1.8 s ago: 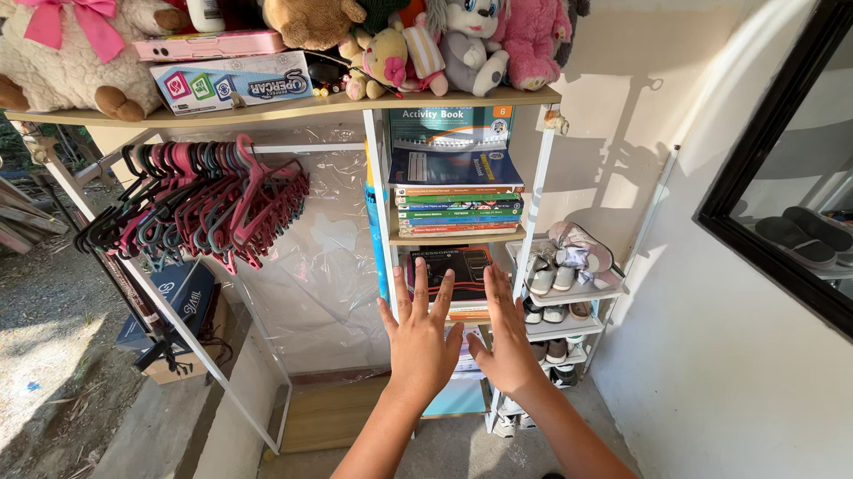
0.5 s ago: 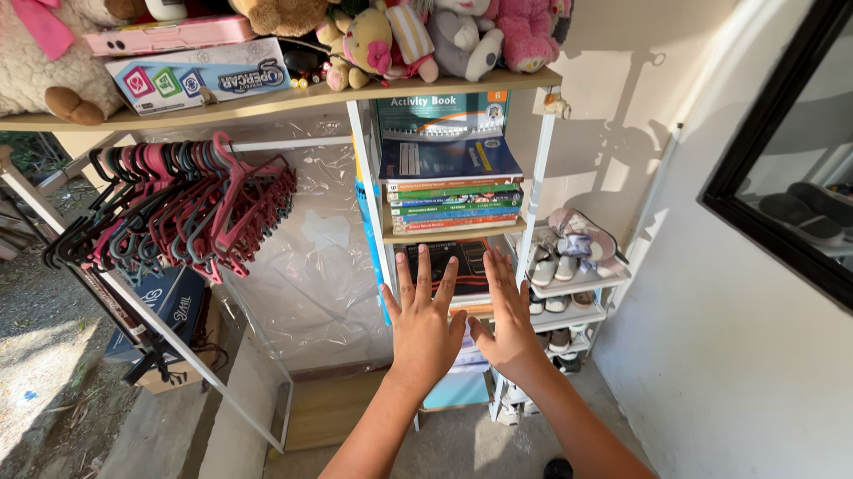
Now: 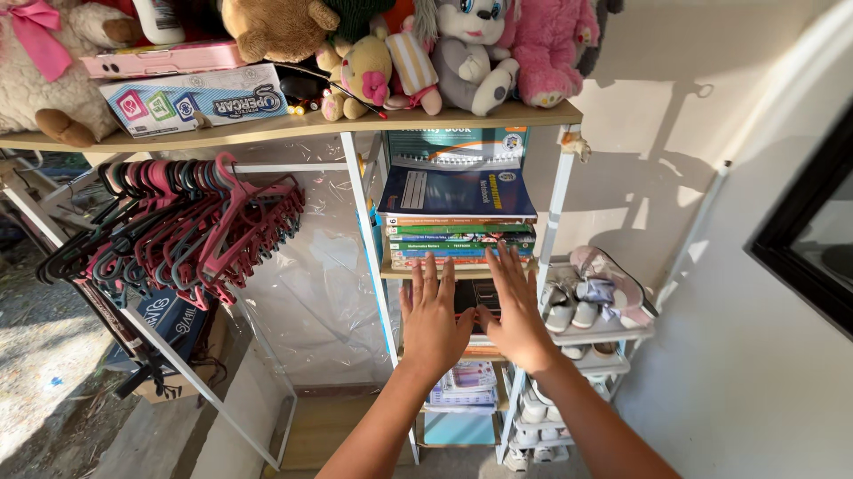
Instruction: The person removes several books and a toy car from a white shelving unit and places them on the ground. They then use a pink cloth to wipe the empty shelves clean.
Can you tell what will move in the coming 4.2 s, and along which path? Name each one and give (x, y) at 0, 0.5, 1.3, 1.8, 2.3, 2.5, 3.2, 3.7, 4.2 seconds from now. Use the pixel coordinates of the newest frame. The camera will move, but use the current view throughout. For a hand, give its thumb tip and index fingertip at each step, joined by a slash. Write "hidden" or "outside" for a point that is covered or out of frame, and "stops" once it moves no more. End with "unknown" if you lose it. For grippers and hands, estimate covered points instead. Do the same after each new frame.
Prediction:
stack of notebooks with blue composition cover: (456, 197) (456, 197) (452, 196) (444, 206) (456, 217) (457, 217) (468, 250) (421, 363) outside
left hand: (471, 310)/(446, 256) (473, 253)/(447, 235) (444, 219)/(452, 229) (459, 215)/(461, 225) (454, 229)/(460, 236) (441, 231)/(454, 230) (428, 275)/(438, 276) (377, 394)/(368, 357) outside
right hand: (478, 309)/(489, 249) (493, 255)/(535, 207) (503, 260)/(533, 216) (513, 250)/(524, 233) (554, 216)/(525, 226) (550, 212)/(530, 213) (550, 291)/(539, 244) (472, 359)/(466, 341) outside/(269, 475)

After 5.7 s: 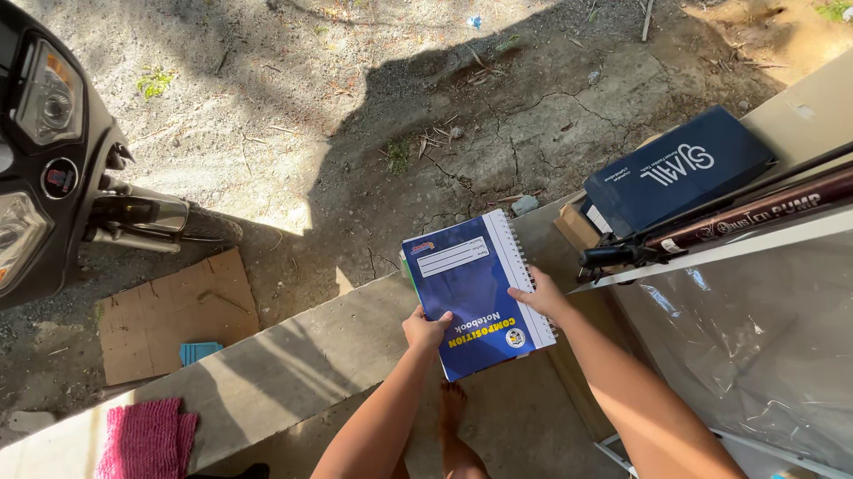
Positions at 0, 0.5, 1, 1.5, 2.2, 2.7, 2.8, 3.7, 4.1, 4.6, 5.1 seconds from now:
stack of notebooks with blue composition cover: (477, 293) (471, 295) (479, 296) (477, 239) (473, 291) (470, 290) (471, 287) (474, 273) stops
left hand: (450, 315)/(438, 308) (431, 311)/(400, 278) (466, 262)/(496, 233) (433, 247)/(423, 230) (437, 324)/(413, 310) (440, 327)/(424, 311) (440, 328)/(421, 306) (456, 354)/(468, 300) (563, 463)/(625, 427) outside outside
right hand: (509, 291)/(515, 273) (511, 296)/(526, 287) (505, 264)/(504, 247) (499, 279)/(537, 259) (499, 312)/(526, 280) (506, 302)/(515, 278) (507, 300)/(516, 274) (509, 363)/(558, 324) outside outside outside

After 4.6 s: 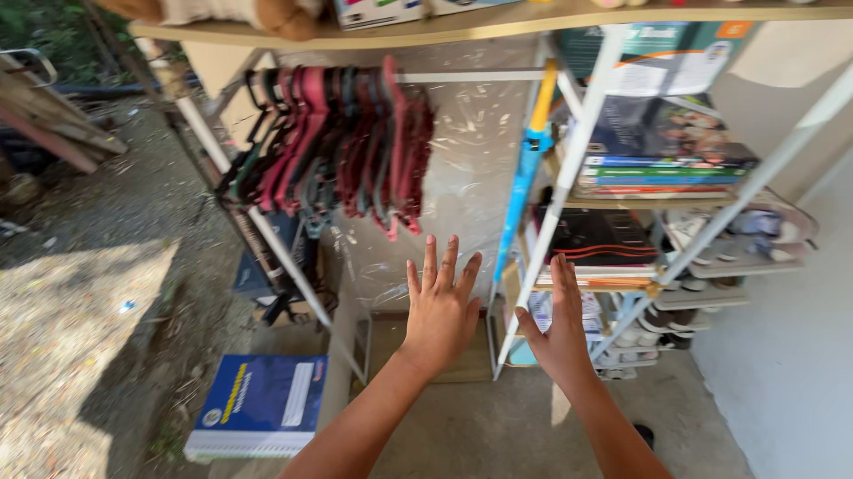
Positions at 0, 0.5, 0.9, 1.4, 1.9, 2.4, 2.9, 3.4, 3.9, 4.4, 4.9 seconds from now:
stack of textbooks with dark blue Aligwas ng Isip cover: (662, 137) (662, 137) (675, 132) (684, 127) (679, 141) (691, 164) (679, 191) (630, 267) (497, 350) (338, 432) outside
left hand: (475, 302)/(476, 255) (658, 222)/(641, 174) (642, 183)/(602, 141) (657, 179)/(609, 145) (643, 186)/(593, 174) (694, 162)/(636, 167) (698, 202)/(650, 193) (601, 275)/(580, 259) (442, 372)/(431, 357) (273, 468)/(271, 464) outside
right hand: (519, 309)/(556, 260) (717, 225)/(761, 187) (719, 186)/(748, 160) (729, 180)/(739, 159) (769, 168)/(757, 168) (783, 201)/(760, 203) (779, 211)/(754, 206) (732, 237)/(674, 248) (544, 324)/(524, 315) (370, 392)/(369, 382) (278, 456)/(288, 446)

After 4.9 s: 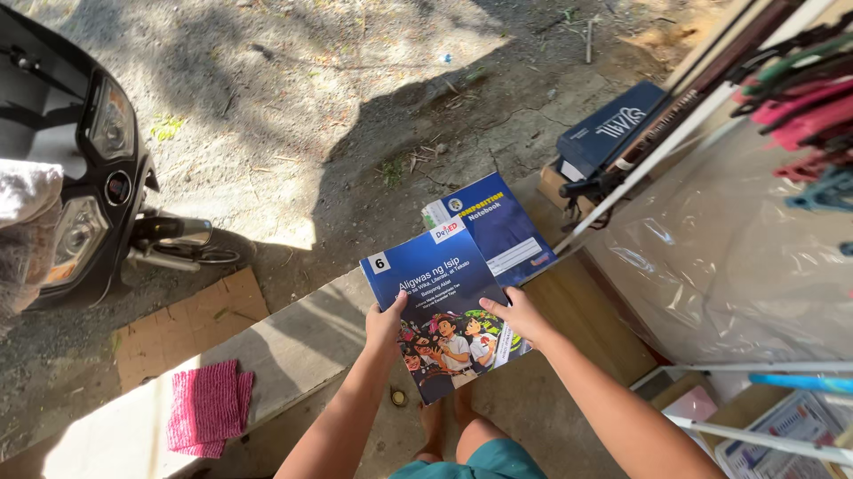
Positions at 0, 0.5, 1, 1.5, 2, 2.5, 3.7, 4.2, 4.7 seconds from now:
stack of textbooks with dark blue Aligwas ng Isip cover: (443, 309) (424, 286) (417, 282) (412, 278) (402, 248) stops
left hand: (402, 291)/(400, 296) (389, 277)/(385, 281) (388, 273)/(372, 275) (396, 276)/(359, 266) (443, 260)/(434, 232) (605, 321)/(629, 286) outside outside outside
right hand: (482, 300)/(486, 297) (455, 282)/(460, 268) (449, 286)/(463, 255) (455, 315)/(455, 282) (501, 290)/(515, 252) (643, 366)/(695, 340) outside outside outside

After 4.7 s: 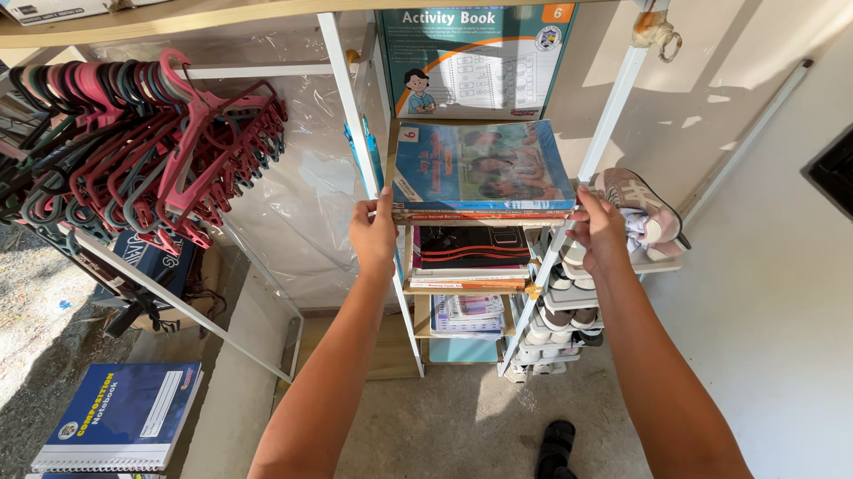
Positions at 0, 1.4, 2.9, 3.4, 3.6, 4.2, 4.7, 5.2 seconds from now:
stack of textbooks with light blue Joy in Learning English cover: (481, 169) (460, 245) outside outside outside outside outside outside
left hand: (388, 191)/(387, 208) (427, 266)/(421, 256) outside outside outside outside outside outside
right hand: (580, 189)/(577, 203) (564, 224)/(541, 224) outside outside outside/(119, 476) (123, 467)/(127, 459) (124, 462)/(126, 430) (116, 454)/(106, 411)

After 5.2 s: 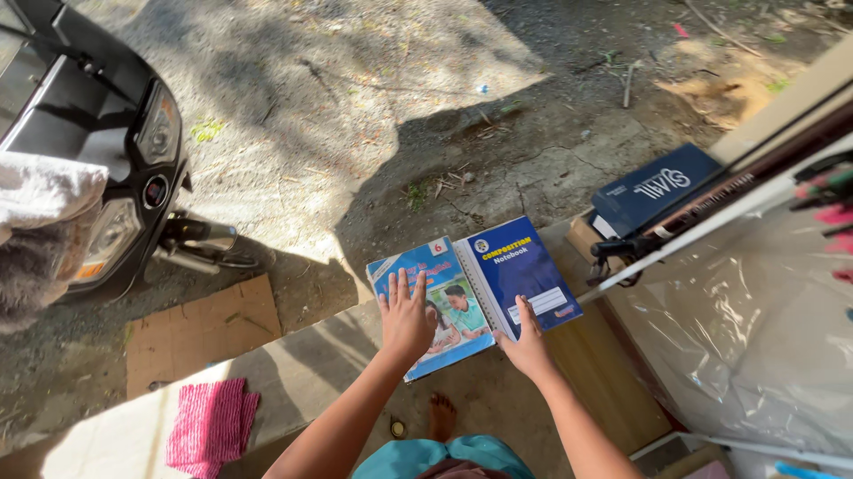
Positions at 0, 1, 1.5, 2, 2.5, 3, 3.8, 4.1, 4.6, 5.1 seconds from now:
left hand: (429, 312)/(419, 271) outside outside outside outside outside unknown
right hand: (496, 332)/(520, 294) outside outside outside outside outside unknown

